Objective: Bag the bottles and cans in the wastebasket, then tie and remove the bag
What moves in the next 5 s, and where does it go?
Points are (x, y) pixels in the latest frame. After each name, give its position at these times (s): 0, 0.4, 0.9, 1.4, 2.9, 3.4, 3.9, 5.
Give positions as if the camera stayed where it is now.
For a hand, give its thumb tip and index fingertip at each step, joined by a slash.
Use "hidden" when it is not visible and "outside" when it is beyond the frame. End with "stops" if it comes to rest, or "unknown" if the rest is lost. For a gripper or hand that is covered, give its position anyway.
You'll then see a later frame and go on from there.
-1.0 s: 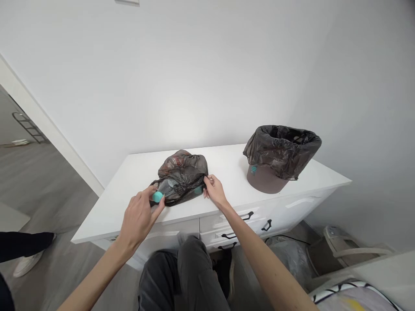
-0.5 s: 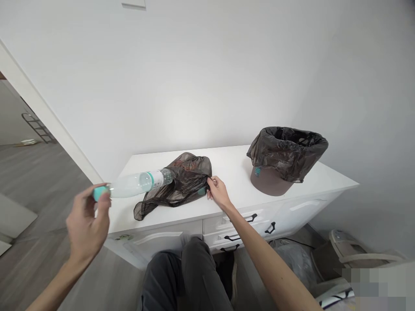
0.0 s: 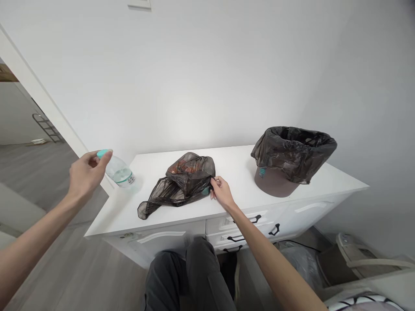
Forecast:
left hand: (112, 154)/(108, 161) (123, 157)/(115, 162) (131, 172)/(122, 169) (186, 189)/(191, 186) unknown

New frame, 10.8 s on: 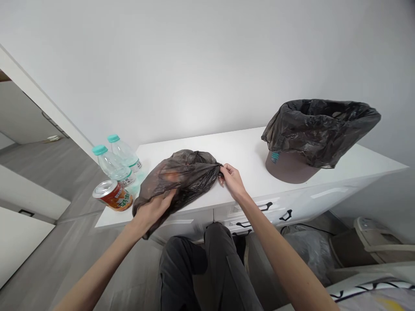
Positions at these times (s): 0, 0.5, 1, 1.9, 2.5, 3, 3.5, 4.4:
orange soda can with open top: (169, 179) (165, 170) (162, 159) (150, 162) stops
loose black plastic bag: (182, 180) (191, 184) (199, 181) (201, 188) (201, 197) (203, 181) (209, 187) (200, 177)
right hand: (216, 167)/(223, 175) (234, 160)/(234, 168) (237, 160)/(239, 167) (229, 219)/(230, 211) (219, 172)/(222, 166) (236, 156)/(240, 156) (247, 160)/(250, 165) (249, 187)/(244, 186)

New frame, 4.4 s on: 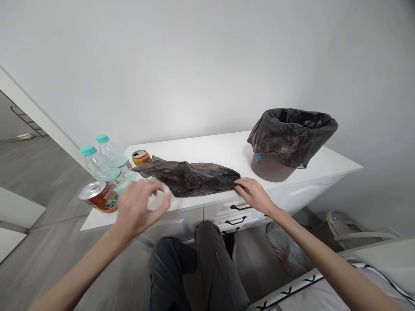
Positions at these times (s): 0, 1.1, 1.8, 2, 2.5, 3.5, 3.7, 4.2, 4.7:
loose black plastic bag: (191, 178) (190, 193) (190, 186) (186, 185) (204, 196) (178, 192) (182, 197) (184, 187) (191, 187)
left hand: (165, 189)/(163, 186) (163, 231)/(161, 236) (168, 215)/(168, 195) (215, 216)/(217, 192) (200, 198)/(206, 188) (172, 216)/(184, 199) (172, 204)/(177, 205) (195, 193)/(200, 184) (189, 189)/(193, 178)
right hand: (236, 186)/(232, 186) (244, 192)/(233, 184) (234, 181)/(238, 190) (233, 179)/(240, 189) (234, 197)/(235, 186) (189, 227)/(183, 194) (194, 211)/(187, 199) (197, 183)/(191, 171) (202, 188)/(202, 177)

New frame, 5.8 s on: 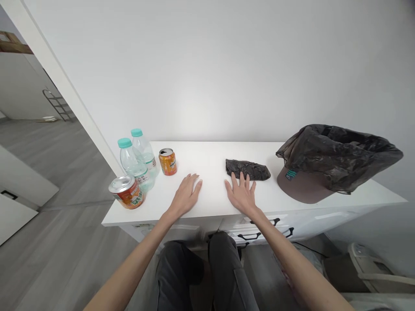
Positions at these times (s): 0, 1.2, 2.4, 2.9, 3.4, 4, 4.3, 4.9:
loose black plastic bag: (248, 170) (272, 161) stops
brown wastebasket with black liner: (331, 162) (331, 162) hidden (310, 162) (236, 160) (232, 162) stops
left hand: (201, 183)/(199, 177) (204, 192)/(202, 181) (203, 196)/(200, 183) (202, 196)/(199, 184) (202, 196)/(200, 184) (203, 197)/(202, 185) (203, 197)/(202, 185) (154, 154)/(153, 136)
right hand: (225, 184)/(232, 175) (246, 179)/(252, 172) unknown

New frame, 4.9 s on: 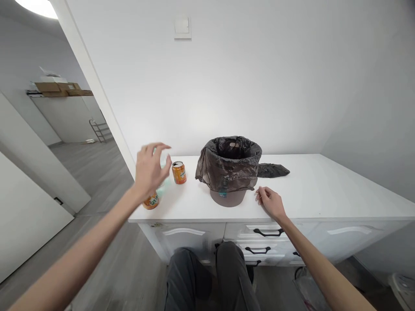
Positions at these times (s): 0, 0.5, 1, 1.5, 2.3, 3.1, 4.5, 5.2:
clear plastic bottle with teal cap: (162, 164) (161, 164) (160, 130) (234, 126) (227, 151) hidden hidden hidden
clear plastic bottle with teal cap: (153, 173) (153, 173) (153, 173) (153, 173) (153, 173) hidden (240, 159) (240, 159)
left hand: (169, 164)/(170, 151) (162, 149)/(159, 146) (162, 125)/(157, 113) (238, 102)/(244, 68) (230, 151)/(230, 143) unknown

